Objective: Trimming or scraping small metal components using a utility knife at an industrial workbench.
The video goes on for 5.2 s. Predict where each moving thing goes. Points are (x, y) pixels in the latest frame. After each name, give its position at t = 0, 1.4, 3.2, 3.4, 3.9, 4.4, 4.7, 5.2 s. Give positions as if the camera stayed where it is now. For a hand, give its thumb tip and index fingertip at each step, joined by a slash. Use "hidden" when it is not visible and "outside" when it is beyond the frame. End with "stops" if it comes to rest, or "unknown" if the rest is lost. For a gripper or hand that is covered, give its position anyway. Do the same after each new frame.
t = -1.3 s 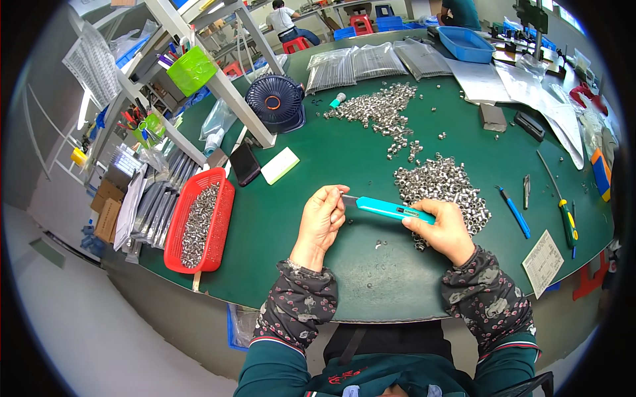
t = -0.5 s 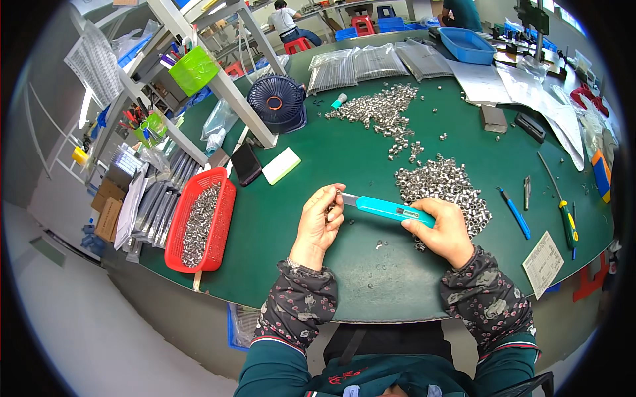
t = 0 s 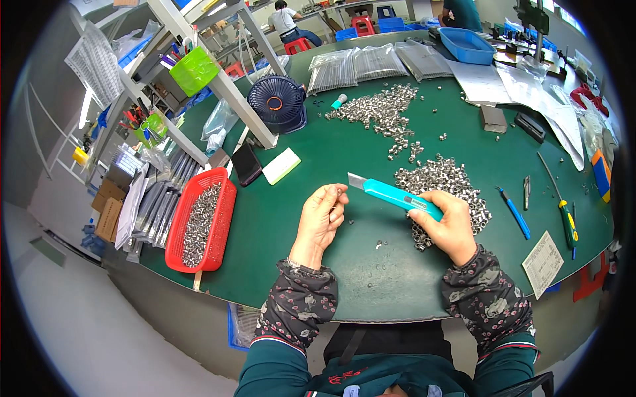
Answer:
teal utility knife: (396, 197) (395, 196) (387, 212) (387, 212) (388, 210) stops
small metal parts: (337, 193) (337, 192) (339, 200) (339, 202) (342, 206) (339, 191) stops
left hand: (333, 187)/(343, 190) (331, 186)/(344, 188) (332, 185)/(342, 201) (333, 185)/(341, 203) (340, 189)/(341, 211) (330, 185)/(338, 188) stops
right hand: (412, 215)/(419, 203) (412, 215)/(420, 201) (407, 224)/(414, 208) (409, 225)/(415, 208) (412, 220)/(420, 202) (409, 222)/(415, 213) (407, 222)/(410, 219) (408, 220)/(411, 221)

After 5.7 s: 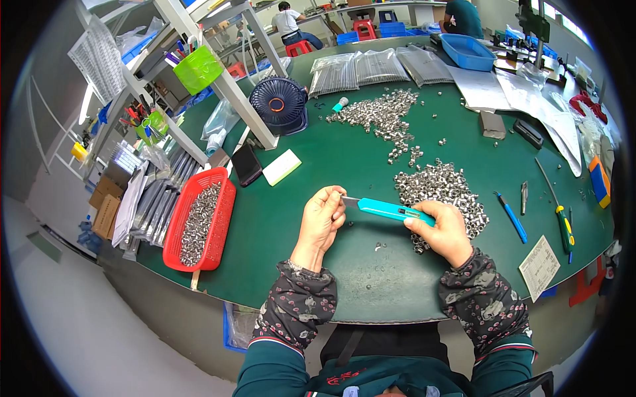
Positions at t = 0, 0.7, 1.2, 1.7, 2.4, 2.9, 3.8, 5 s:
teal utility knife: (389, 210) (389, 208) (394, 190) (422, 166) (408, 179) (392, 208) (389, 215) (389, 207)
small metal parts: (341, 197) (343, 197) (330, 210) hidden hidden hidden hidden hidden
small metal parts: hidden hidden hidden hidden (362, 196) (341, 198) (341, 204) (337, 207)
left hand: (335, 190)/(343, 192) (334, 190)/(344, 197) (325, 188)/(334, 194) (382, 184)/(380, 176) (359, 193)/(361, 190) (334, 197)/(339, 193) (333, 195)/(343, 199) (334, 195)/(337, 212)
right hand: (407, 224)/(414, 214) (412, 221)/(420, 205) (420, 213)/(424, 195) (437, 191)/(447, 173) (427, 199)/(435, 181) (413, 224)/(414, 209) (408, 229)/(412, 213) (413, 222)/(418, 205)

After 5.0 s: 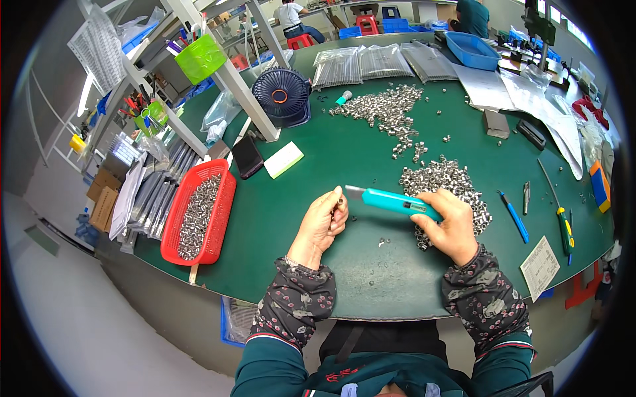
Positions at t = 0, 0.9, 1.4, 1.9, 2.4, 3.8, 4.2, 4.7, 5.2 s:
left hand: (337, 188)/(340, 206) (335, 190)/(341, 186) (336, 189)/(344, 192) (335, 188)/(343, 198) (337, 188)/(341, 205) (335, 190)/(339, 187) (339, 193)/(341, 189) (339, 192)/(344, 191) (335, 189)/(343, 194)
right hand: (417, 218)/(423, 201) (412, 224)/(415, 211) (411, 225)/(414, 212) (412, 223)/(417, 208) (414, 224)/(418, 207) (412, 223)/(416, 215) (411, 224)/(413, 219) (414, 219)/(421, 205) (419, 216)/(427, 201)

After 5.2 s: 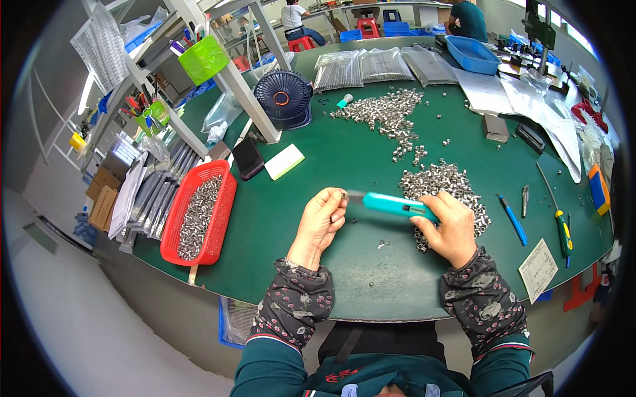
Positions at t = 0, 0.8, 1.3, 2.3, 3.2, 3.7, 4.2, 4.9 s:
teal utility knife: (393, 204) (394, 207) (388, 215) (389, 214) (422, 166) (417, 170) (392, 229) (394, 220)
small metal parts: hidden hidden hidden hidden (413, 248) (355, 206) (339, 207) (339, 209)
left hand: (335, 191)/(343, 196) (328, 188)/(339, 189) (332, 189)/(345, 193) (331, 188)/(338, 191) (416, 255)/(417, 245) (351, 197)/(358, 200) (329, 202)/(338, 203) (334, 202)/(345, 204)
right hand: (418, 218)/(427, 203) (413, 223)/(418, 215) (408, 228)/(411, 227) (407, 227)/(412, 224) (433, 191)/(441, 184) (432, 198)/(438, 189) (411, 245)/(416, 230) (411, 239)/(418, 224)

